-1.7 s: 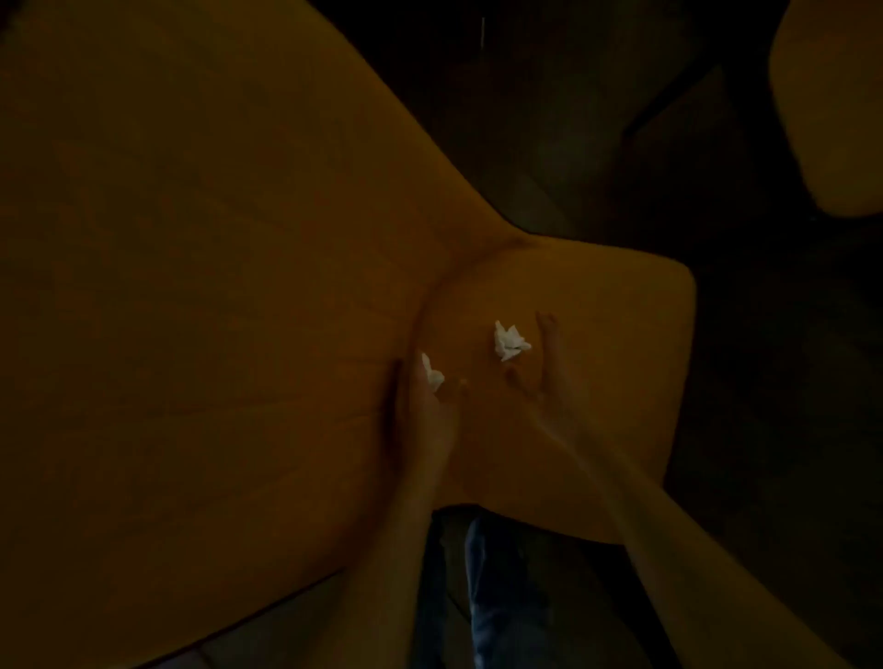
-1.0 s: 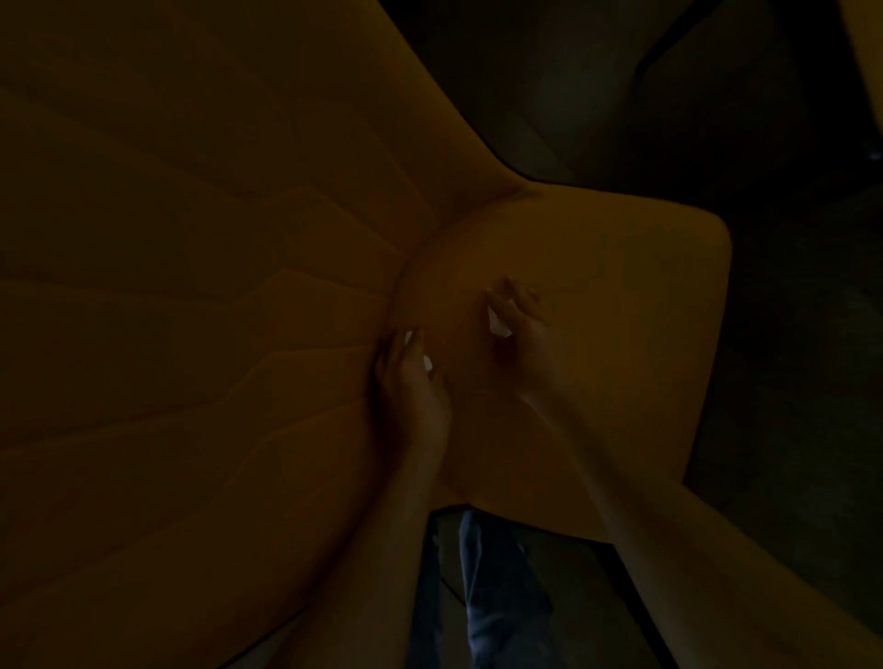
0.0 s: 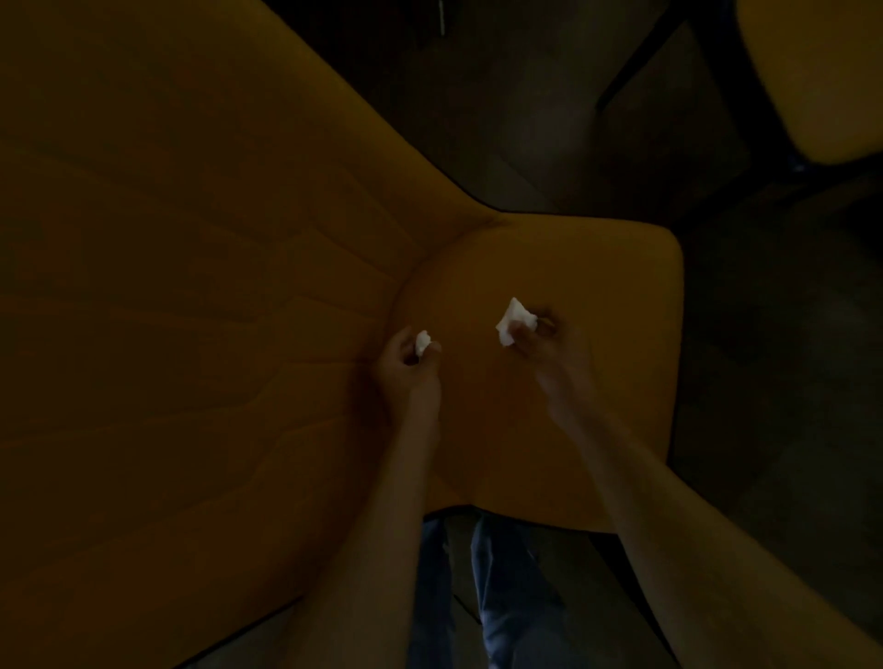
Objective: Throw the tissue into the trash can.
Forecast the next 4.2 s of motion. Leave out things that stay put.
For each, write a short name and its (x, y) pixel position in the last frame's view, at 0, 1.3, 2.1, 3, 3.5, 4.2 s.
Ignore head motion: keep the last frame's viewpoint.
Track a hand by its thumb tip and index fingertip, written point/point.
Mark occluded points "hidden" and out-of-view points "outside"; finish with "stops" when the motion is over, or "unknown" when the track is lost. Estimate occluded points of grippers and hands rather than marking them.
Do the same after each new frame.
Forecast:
crumpled white tissue: (515, 321) hidden hidden hidden hidden outside

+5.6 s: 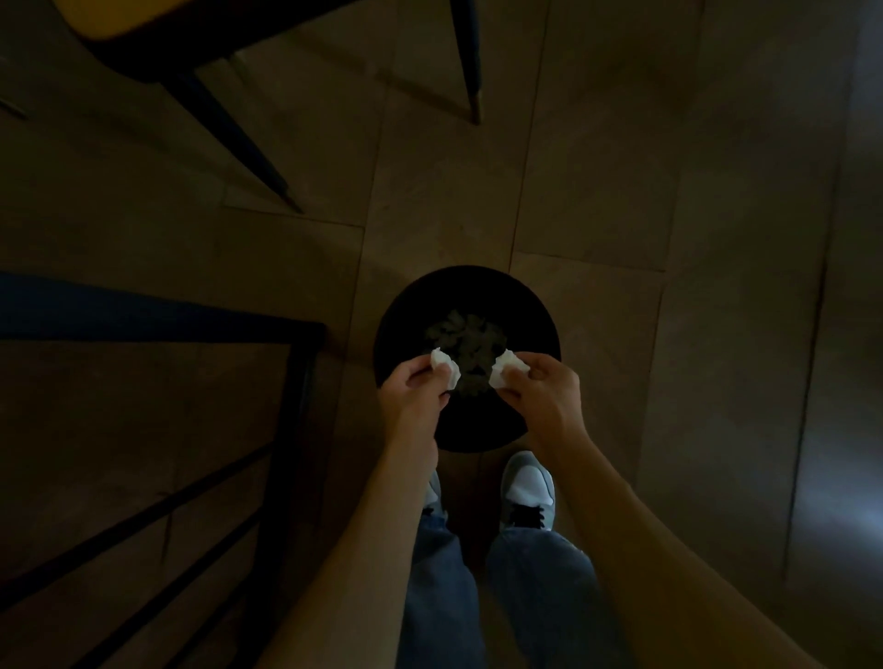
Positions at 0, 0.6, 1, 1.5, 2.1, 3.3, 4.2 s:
left hand: (447, 370)/(437, 356) (423, 346)/(395, 330) outside unknown
right hand: (505, 373)/(507, 359) (523, 340)/(532, 324) outside unknown

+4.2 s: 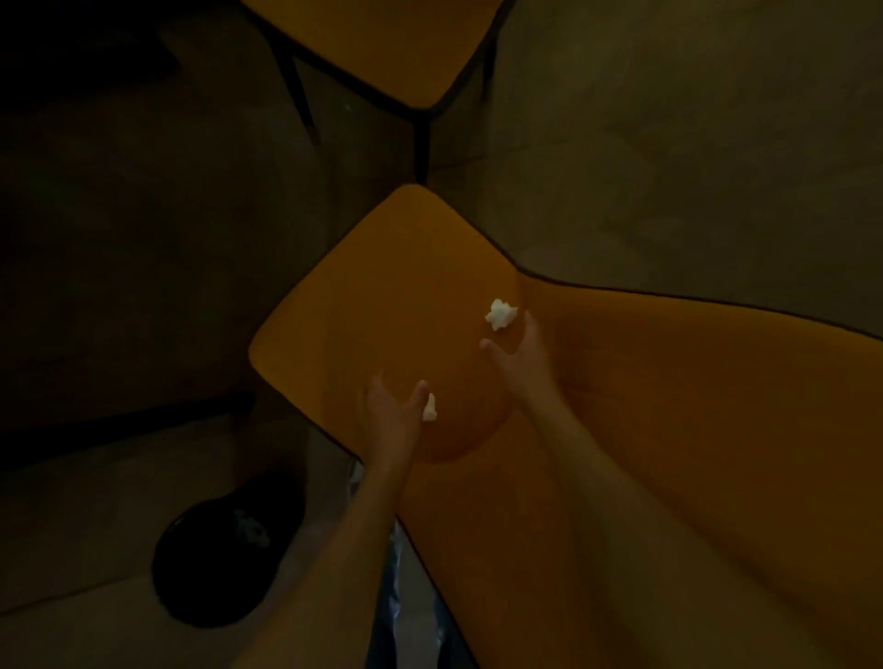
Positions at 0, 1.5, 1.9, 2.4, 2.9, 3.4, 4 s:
crumpled white tissue: (429, 408) (420, 364) (393, 326) (135, 120) hidden hidden hidden
crumpled white tissue: (501, 314) (479, 330) (467, 307) (361, 116) hidden hidden hidden
left hand: (428, 376)/(382, 367) (422, 360)/(420, 360) (392, 320)/(387, 317) (125, 116)/(117, 92) unknown
right hand: (483, 343)/(521, 313) (470, 330)/(475, 322) (459, 308)/(473, 291) (343, 116)/(369, 81) unknown

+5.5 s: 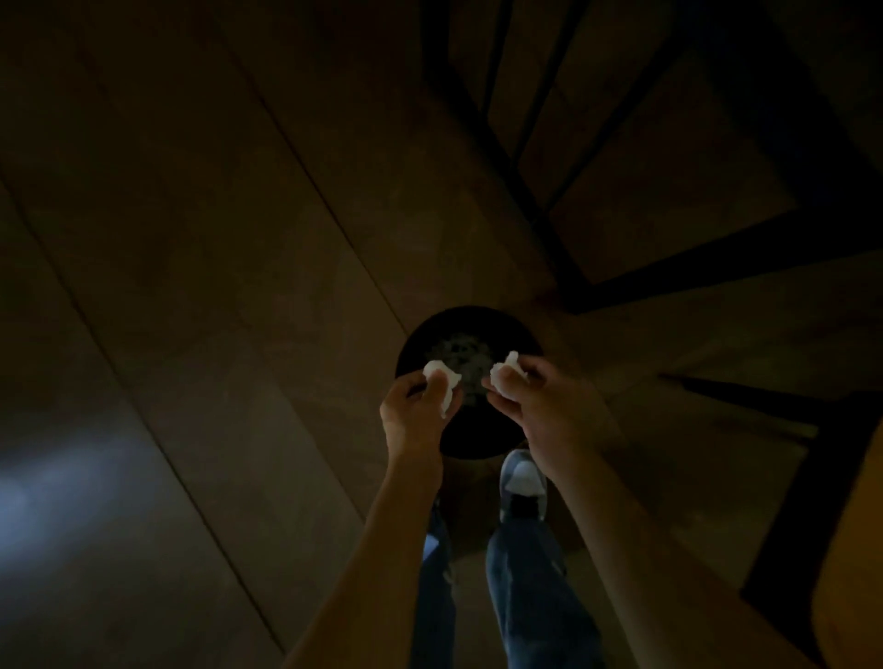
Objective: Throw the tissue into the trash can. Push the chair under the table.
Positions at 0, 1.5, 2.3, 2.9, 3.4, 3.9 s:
left hand: (441, 375)/(442, 377) (443, 239)/(392, 213) unknown
right hand: (501, 371)/(503, 362) (547, 235)/(561, 210) unknown

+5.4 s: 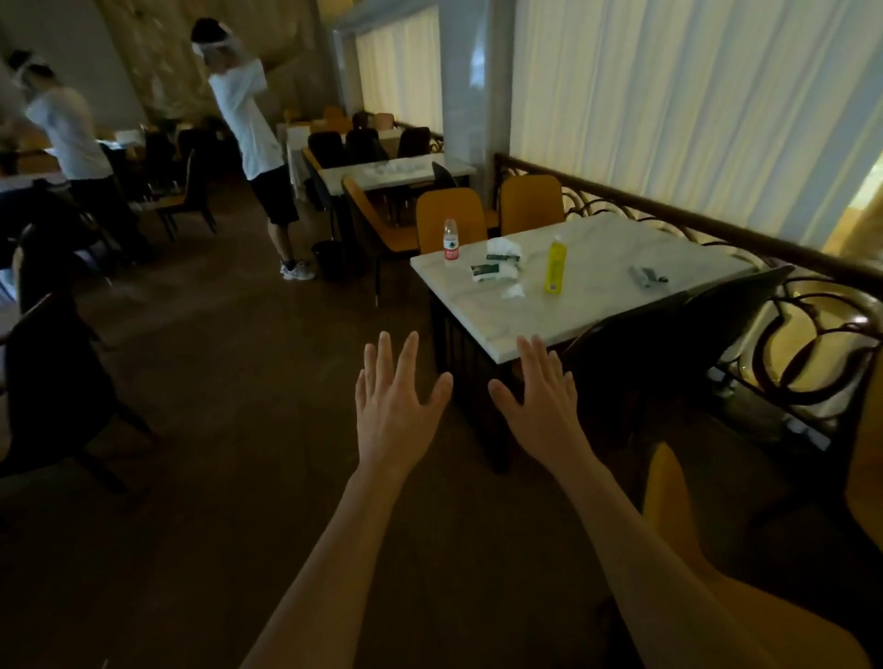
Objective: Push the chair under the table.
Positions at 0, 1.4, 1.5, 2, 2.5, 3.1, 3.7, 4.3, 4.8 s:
orange upholstered chair: (724, 593) (724, 593) (724, 593) (724, 593) (724, 593) (702, 601) (738, 598) (852, 646) outside
left hand: (448, 370)/(408, 327) outside outside (880, 436)/outside (687, 460)/(691, 435) (675, 476)/(666, 467) (713, 473)/(708, 470) (834, 515)/(826, 511) outside
right hand: (493, 376)/(524, 334) outside outside outside (677, 560)/(683, 641) (669, 566)/(651, 618) (692, 563)/(692, 602) (815, 618)/(807, 666) outside

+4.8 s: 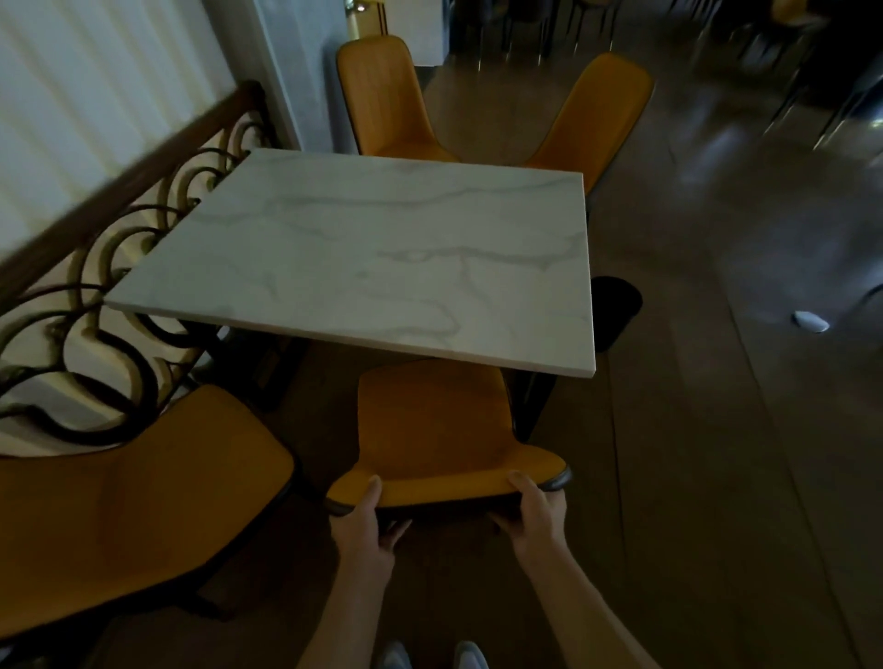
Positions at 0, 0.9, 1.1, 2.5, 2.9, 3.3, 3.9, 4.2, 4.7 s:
orange upholstered chair: (441, 448) (420, 353) (420, 347) (427, 364) (424, 383) (424, 383) (424, 383) (424, 383) hidden
left hand: (383, 481)/(354, 491) (380, 354)/(360, 363) (380, 346)/(360, 355) (379, 345)/(341, 358) (386, 313)/(350, 276) (357, 314)/(310, 256) (51, 377)/outside outside outside
right hand: (507, 475)/(534, 467) (477, 376)/(493, 375) (474, 369)/(490, 370) (495, 365)/(530, 377) (463, 323)/(510, 298) (436, 320)/(487, 276) (173, 360)/(226, 294) outside outside

